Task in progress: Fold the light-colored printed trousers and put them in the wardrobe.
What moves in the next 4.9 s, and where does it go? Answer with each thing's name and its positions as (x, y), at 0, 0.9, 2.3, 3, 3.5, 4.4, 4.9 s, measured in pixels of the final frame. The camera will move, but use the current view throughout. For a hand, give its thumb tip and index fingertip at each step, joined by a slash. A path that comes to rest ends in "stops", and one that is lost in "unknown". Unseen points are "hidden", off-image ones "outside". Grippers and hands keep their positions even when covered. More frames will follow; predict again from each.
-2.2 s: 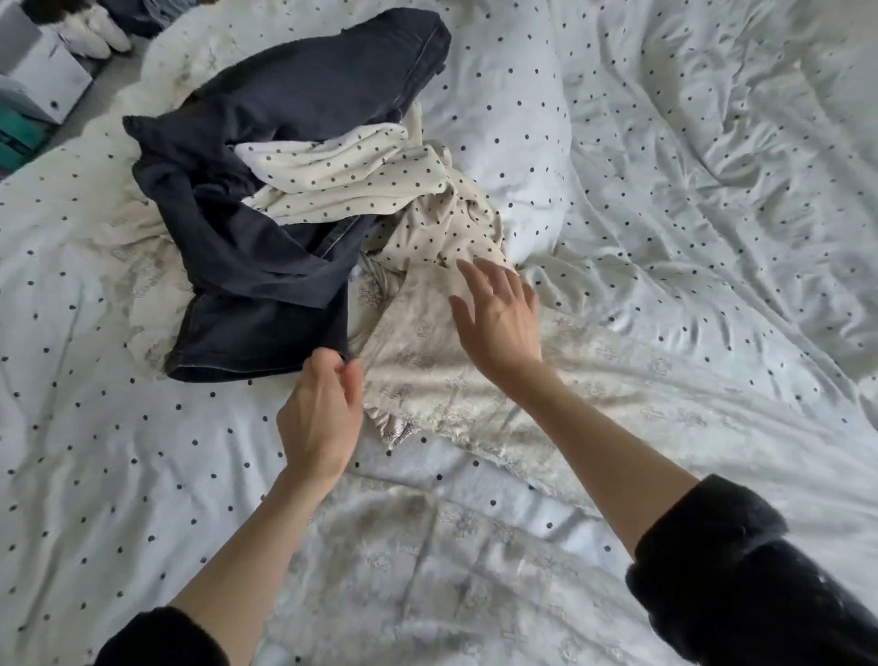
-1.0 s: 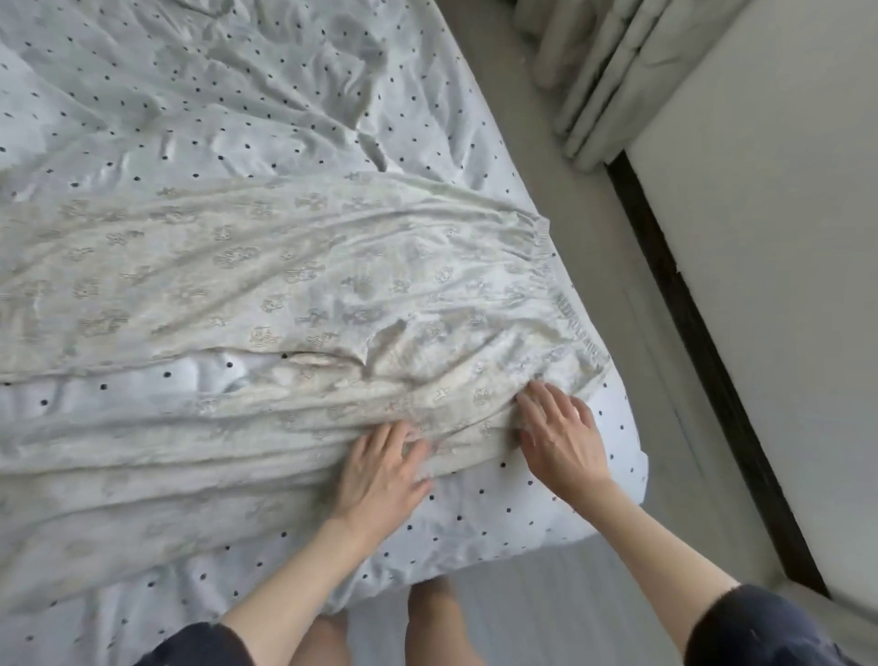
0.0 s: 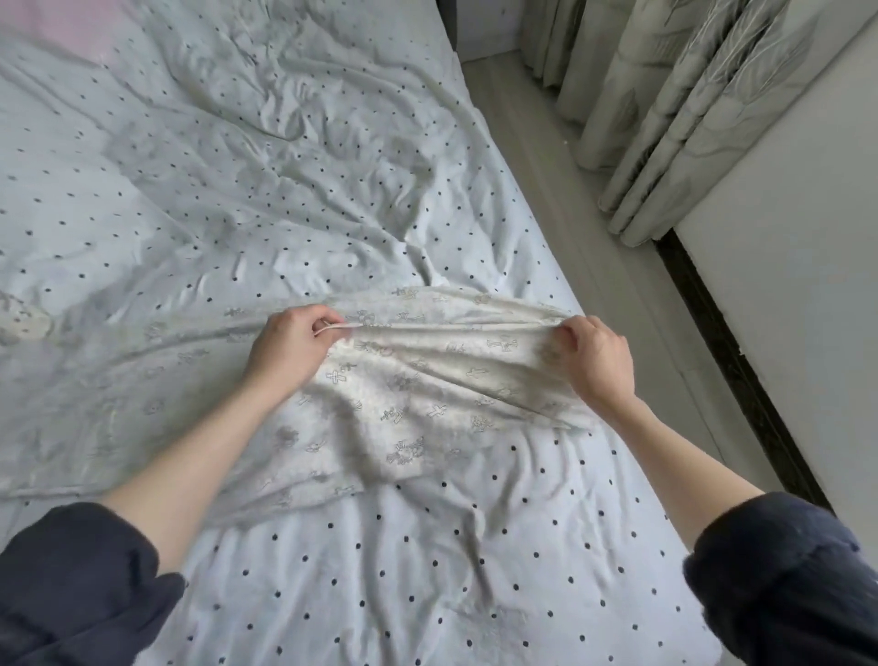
light-colored printed trousers: (316, 405) (313, 408) (306, 389) (303, 395) (304, 393) (283, 382) (277, 383)
left hand: (346, 325)/(343, 324) (310, 310)/(304, 308) outside outside outside outside outside
right hand: (569, 330)/(562, 332) (428, 306)/(433, 283) (106, 334)/(116, 340) (129, 307)/(147, 317) (120, 295)/(153, 282) (30, 435)/(50, 385) (37, 439)/(53, 389)

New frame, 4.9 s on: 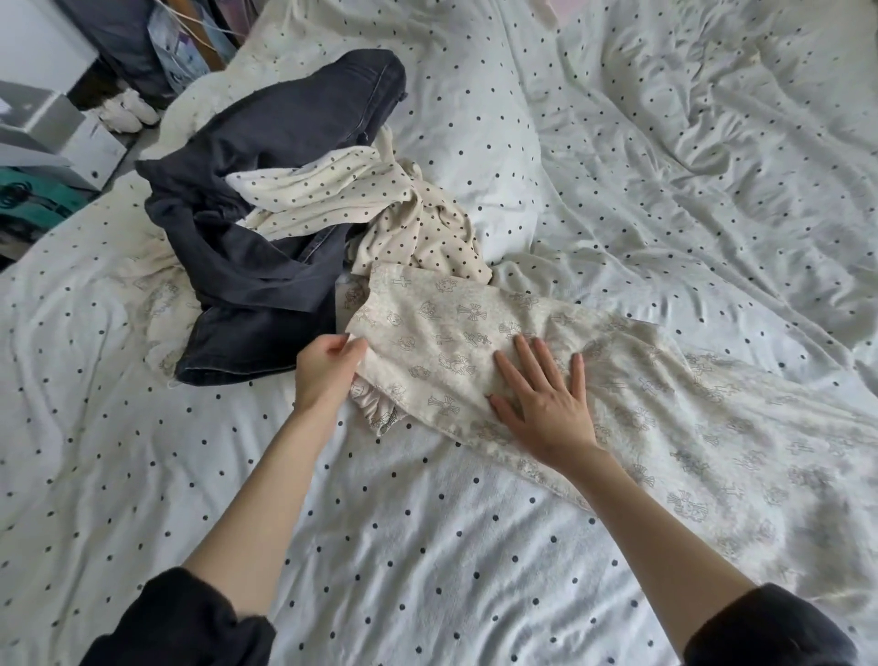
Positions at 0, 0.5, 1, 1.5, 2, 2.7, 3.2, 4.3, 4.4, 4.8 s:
light-colored printed trousers: (672, 439) (689, 450) (794, 478) (780, 486) (803, 496) (815, 507) (793, 495) (776, 485) (783, 487) outside
left hand: (362, 340)/(364, 342) (370, 322)/(361, 317) (574, 414)/(588, 385) (515, 399)/(525, 386) (563, 438)/(535, 368) (571, 400)/(525, 377) (469, 434)/(488, 416) (519, 403)/(514, 387) (526, 403)/(532, 391) (818, 488)/(804, 434)
right hand: (491, 394)/(497, 345) (502, 395)/(500, 361) (687, 384)/(651, 406) (624, 401)/(639, 438) (665, 366)/(645, 389) (651, 381)/(619, 390) (659, 424)/(637, 425) (602, 465)/(603, 426) (598, 479)/(587, 441) (858, 489)/(788, 467)

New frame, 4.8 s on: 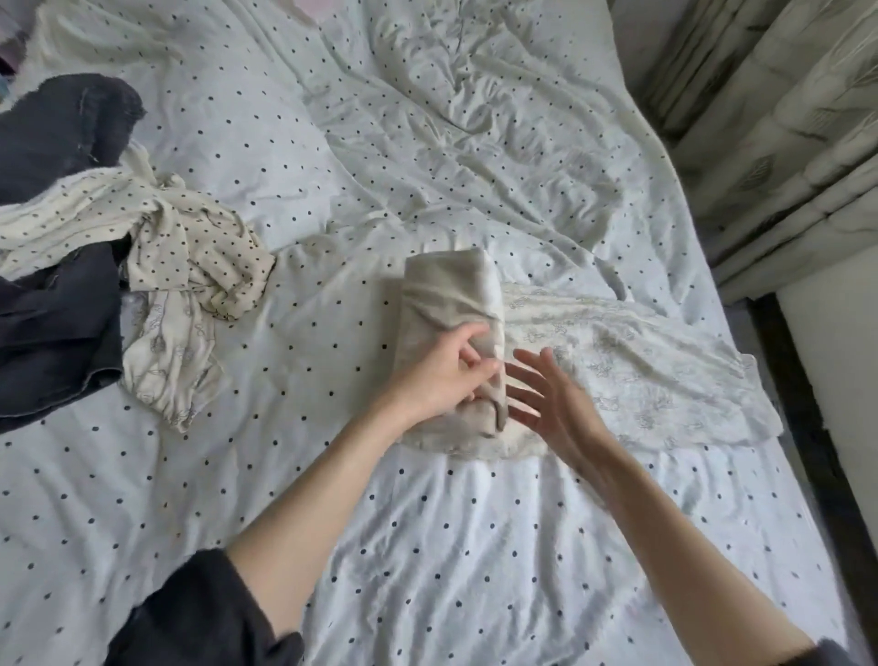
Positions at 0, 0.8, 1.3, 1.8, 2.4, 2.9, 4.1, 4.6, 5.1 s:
light-colored printed trousers: (562, 364) (630, 375) (621, 368) (646, 365) (610, 344) (657, 371) (549, 363) (567, 388) outside
left hand: (497, 357)/(494, 320) (590, 324)/(590, 312) (557, 360)/(557, 345) (640, 354)/(645, 340) (591, 327)/(577, 298) (655, 379)/(659, 336) (495, 353)/(487, 354) (500, 383)/(500, 376) outside
right hand: (537, 350)/(507, 351) (645, 341)/(612, 348) (608, 371)/(595, 354) (719, 351)/(690, 346) (646, 341)/(629, 328) (714, 368)/(706, 349) (596, 335)/(602, 337) (639, 392)/(633, 399) outside

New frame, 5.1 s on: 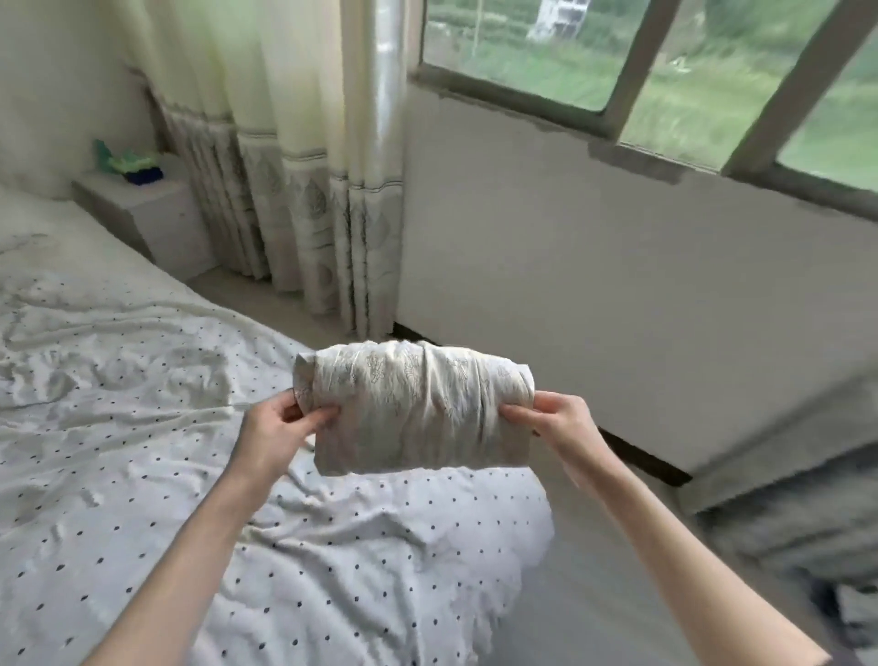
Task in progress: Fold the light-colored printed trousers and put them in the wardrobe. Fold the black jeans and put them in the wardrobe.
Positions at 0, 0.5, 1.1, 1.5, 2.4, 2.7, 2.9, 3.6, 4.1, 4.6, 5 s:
light-colored printed trousers: (418, 409) outside hidden hidden hidden hidden hidden hidden hidden hidden hidden
left hand: (336, 411)/(335, 398) outside unknown

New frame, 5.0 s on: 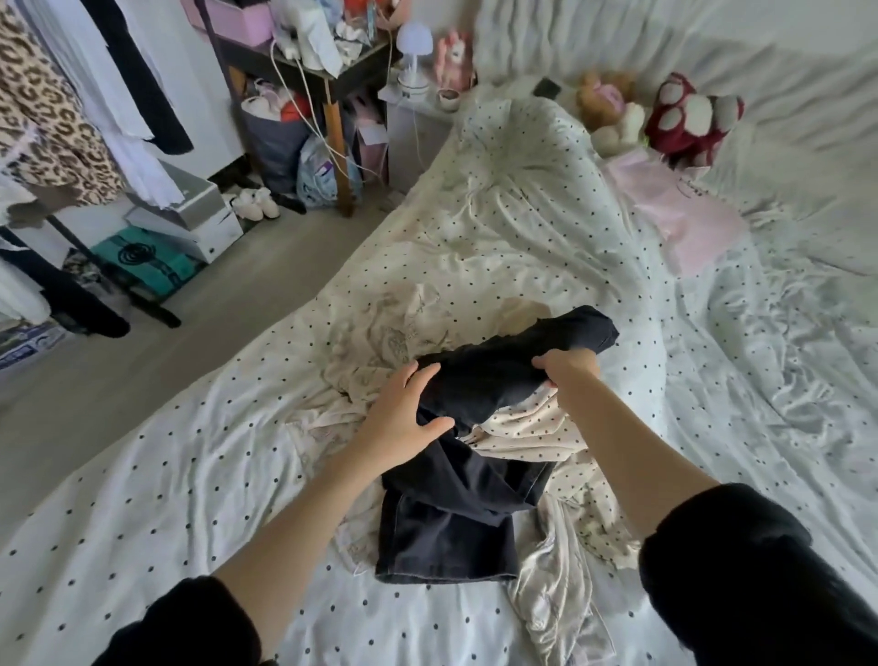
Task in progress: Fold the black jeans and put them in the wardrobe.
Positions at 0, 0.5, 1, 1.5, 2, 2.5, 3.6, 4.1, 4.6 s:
black jeans: (466, 426) (508, 358) outside outside outside outside outside outside hidden
left hand: (451, 413)/(437, 359) (500, 314)/(478, 257) (817, 601)/(839, 359) outside outside outside outside/(799, 647) unknown
right hand: (535, 364)/(547, 369) (593, 207)/(622, 238) outside outside outside outside outside unknown

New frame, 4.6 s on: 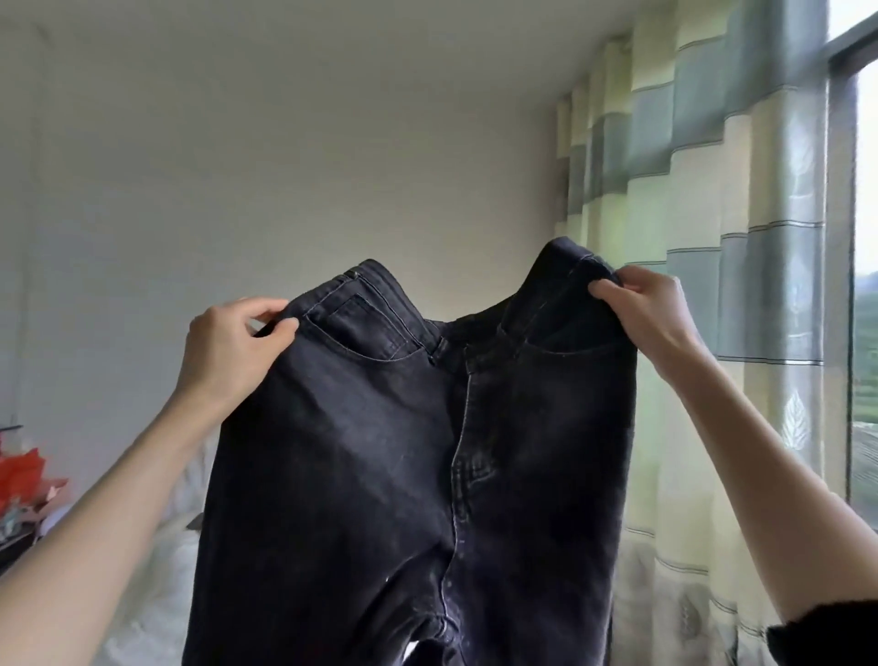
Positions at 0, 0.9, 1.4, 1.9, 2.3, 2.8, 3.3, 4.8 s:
black jeans: (425, 508) outside outside outside outside outside outside outside
left hand: (290, 315)/(287, 306) (310, 534)/(315, 517) outside outside outside outside outside outside
right hand: (593, 283)/(614, 305) (482, 501)/(501, 494) outside outside outside outside outside outside

